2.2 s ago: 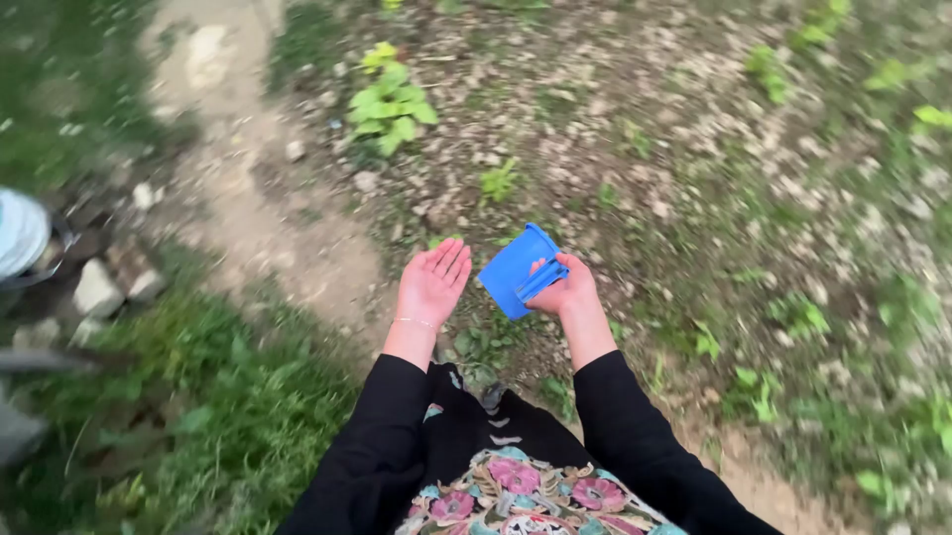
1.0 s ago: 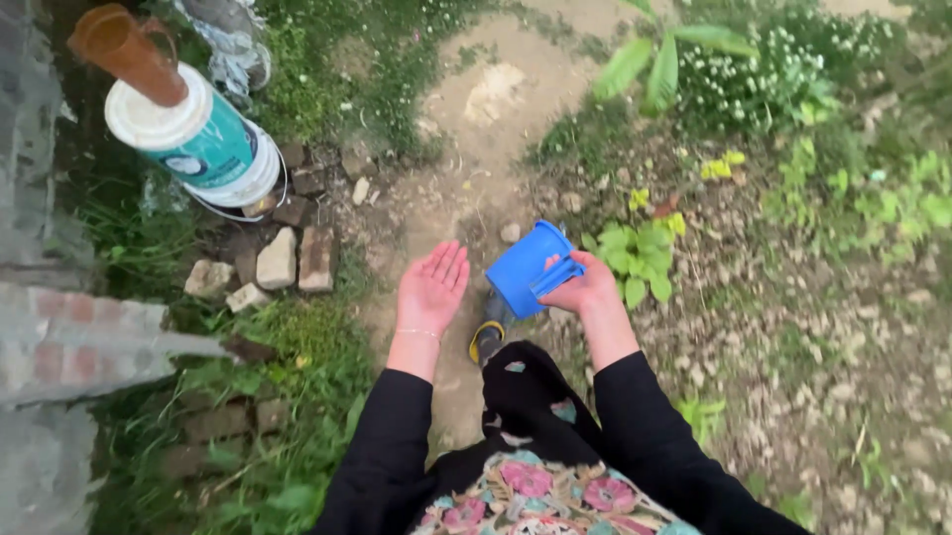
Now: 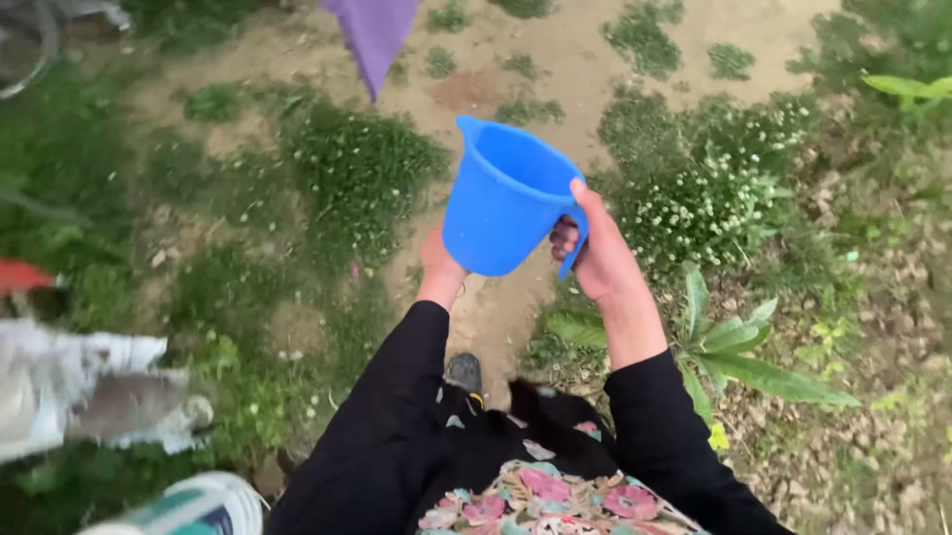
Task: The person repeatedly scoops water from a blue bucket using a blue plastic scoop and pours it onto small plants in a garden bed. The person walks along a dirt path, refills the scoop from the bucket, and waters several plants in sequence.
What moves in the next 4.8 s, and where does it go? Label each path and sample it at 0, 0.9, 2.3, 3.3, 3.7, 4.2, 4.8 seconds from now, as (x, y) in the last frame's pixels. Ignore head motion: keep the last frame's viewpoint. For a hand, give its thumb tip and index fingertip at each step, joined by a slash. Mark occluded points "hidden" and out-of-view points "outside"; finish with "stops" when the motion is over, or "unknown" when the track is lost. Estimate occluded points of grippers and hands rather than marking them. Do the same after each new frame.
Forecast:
blue plastic scoop mug: (506, 196) outside outside outside outside outside outside
left hand: (469, 215)/(465, 218) outside outside outside outside outside outside
right hand: (578, 170)/(583, 220) outside outside outside outside outside outside

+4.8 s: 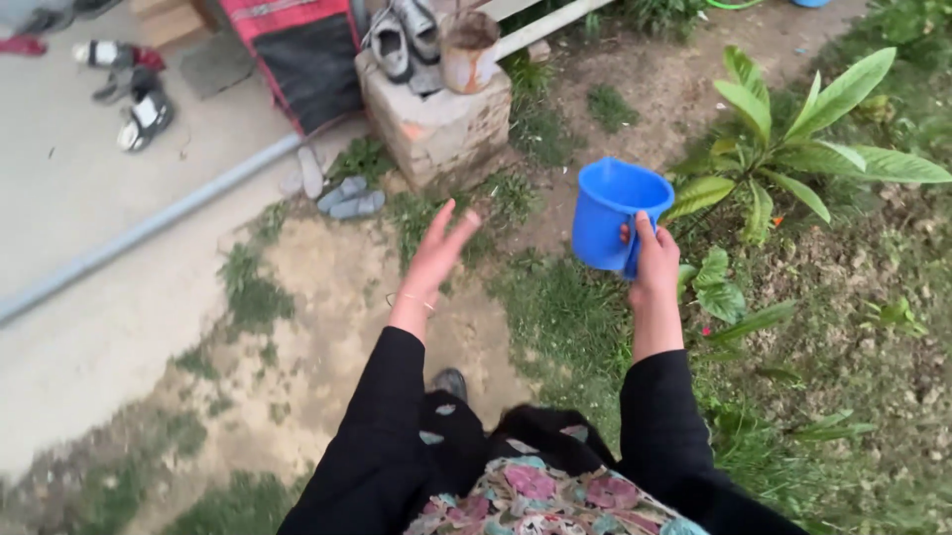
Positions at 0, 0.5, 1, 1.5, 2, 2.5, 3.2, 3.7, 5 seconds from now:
blue plastic scoop mug: (617, 214) (642, 121) outside outside outside outside outside outside outside
left hand: (478, 214)/(453, 201) (466, 64)/(506, 50) outside outside outside outside outside outside outside
right hand: (643, 213)/(638, 225) (711, 114)/(672, 102) (769, 8)/outside outside outside outside outside outside outside

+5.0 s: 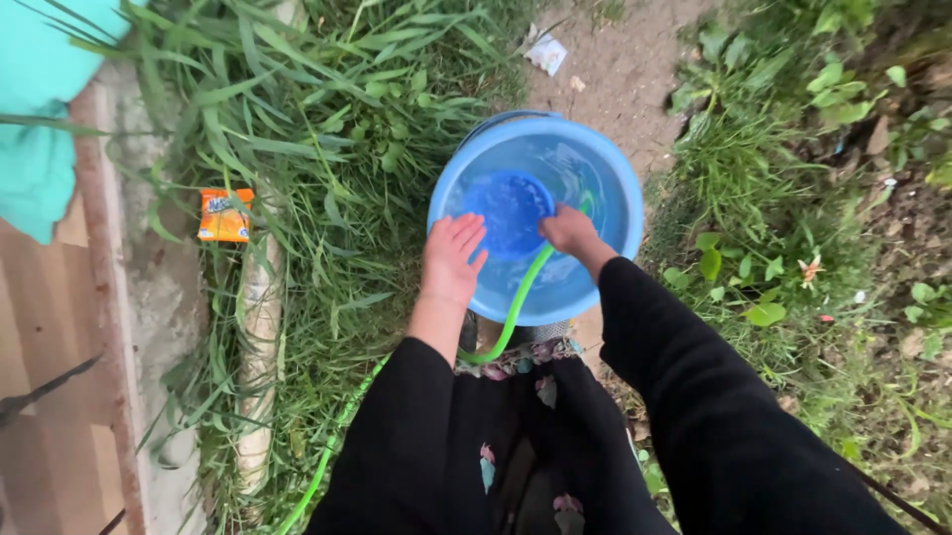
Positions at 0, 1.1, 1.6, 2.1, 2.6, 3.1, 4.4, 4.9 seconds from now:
blue plastic scoop mug: (506, 215) (724, 370) (739, 485) outside outside outside outside outside
left hand: (446, 212)/(468, 210) (698, 345)/(675, 302) (705, 460)/(724, 416) outside outside outside outside outside
right hand: (540, 233)/(547, 232) (750, 434)/(727, 427) outside outside outside outside outside outside

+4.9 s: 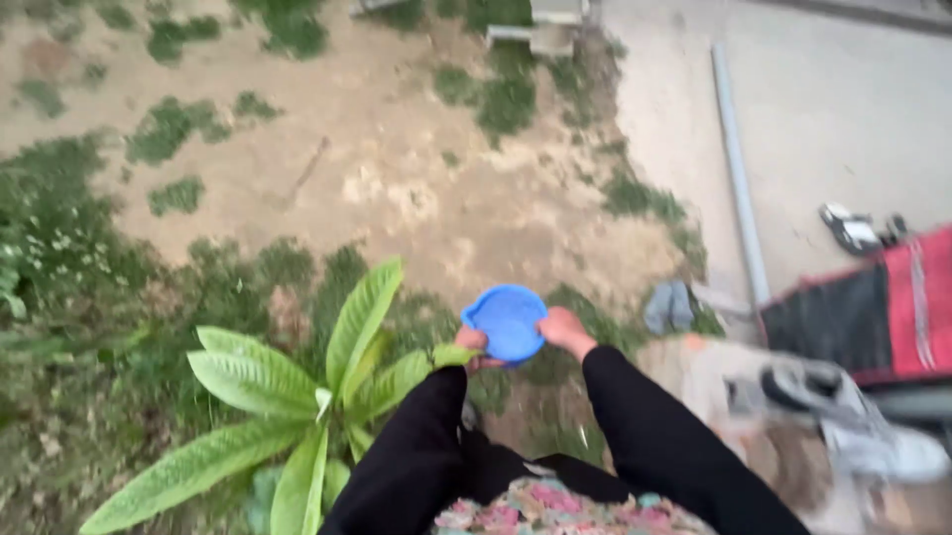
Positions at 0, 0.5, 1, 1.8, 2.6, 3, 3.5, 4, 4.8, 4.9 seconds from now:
blue plastic scoop mug: (507, 324) (445, 198) (386, 116) (186, 60) (37, 15) outside outside outside outside outside
left hand: (494, 342)/(483, 314) (431, 210)/(422, 206) (381, 133)/(369, 140) (184, 75)/(173, 82) (46, 30)/(39, 51) outside outside outside outside outside
right hand: (540, 329)/(543, 330) (469, 196)/(478, 199) (406, 98)/(414, 105) (203, 41)/(219, 53) outside outside outside outside outside outside

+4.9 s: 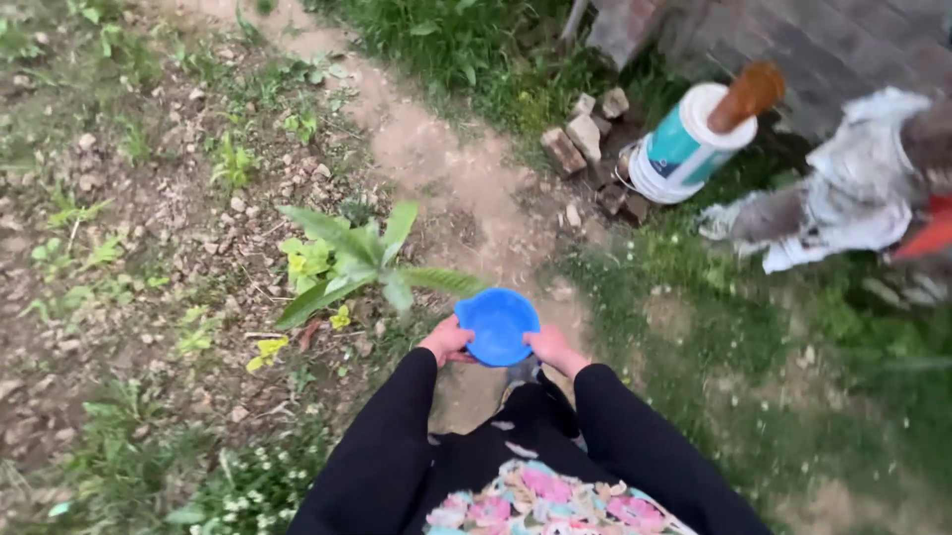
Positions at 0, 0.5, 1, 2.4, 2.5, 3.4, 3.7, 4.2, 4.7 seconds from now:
blue plastic scoop mug: (498, 327) (521, 215) (478, 114) outside outside outside outside outside outside
left hand: (474, 339)/(470, 319) (503, 228)/(495, 219) (462, 124)/(454, 121) outside outside outside outside outside outside
right hand: (521, 346)/(529, 347) (544, 220)/(553, 226) (496, 110)/(502, 124) outside outside outside outside outside outside

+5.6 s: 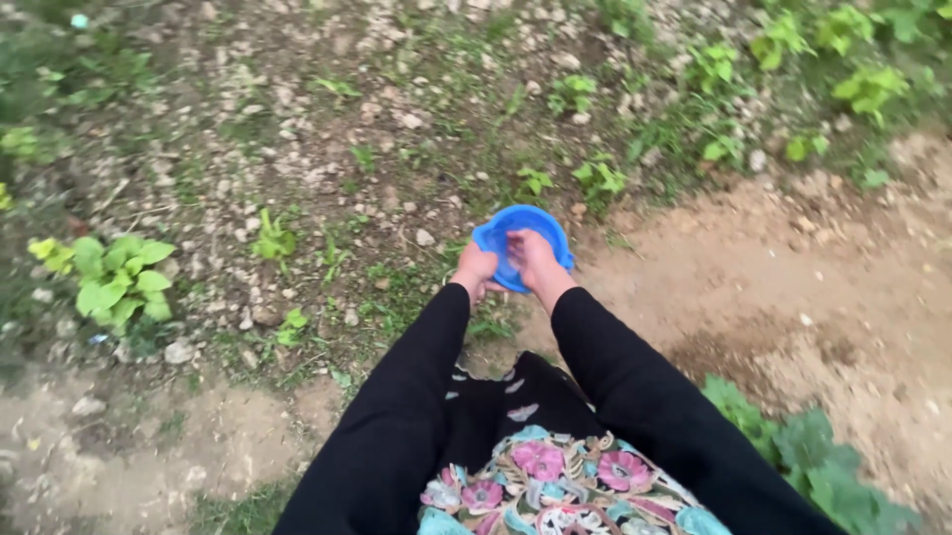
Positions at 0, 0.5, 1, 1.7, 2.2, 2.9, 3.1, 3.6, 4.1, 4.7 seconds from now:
blue plastic scoop mug: (521, 248) (458, 247) (442, 256) (400, 251) (380, 265) (357, 261) (355, 265) (340, 275) (332, 273) (316, 284)
left hand: (499, 260)/(499, 242) (432, 242)/(427, 235) (446, 252)/(441, 249) (392, 261)/(379, 251) (380, 279)/(372, 269) (340, 271)/(346, 265) (333, 273)/(343, 270) (330, 272)/(332, 269) (338, 296)/(309, 289) (314, 290)/(303, 285)
right hand: (504, 230)/(508, 234) (462, 152)/(464, 155) (420, 156)/(402, 141) (321, 146)/(301, 127) (390, 213)/(381, 228) (382, 229)/(371, 230) (270, 169)/(259, 170) (323, 225)/(308, 228) (362, 266)/(362, 268) (313, 254)/(317, 259)

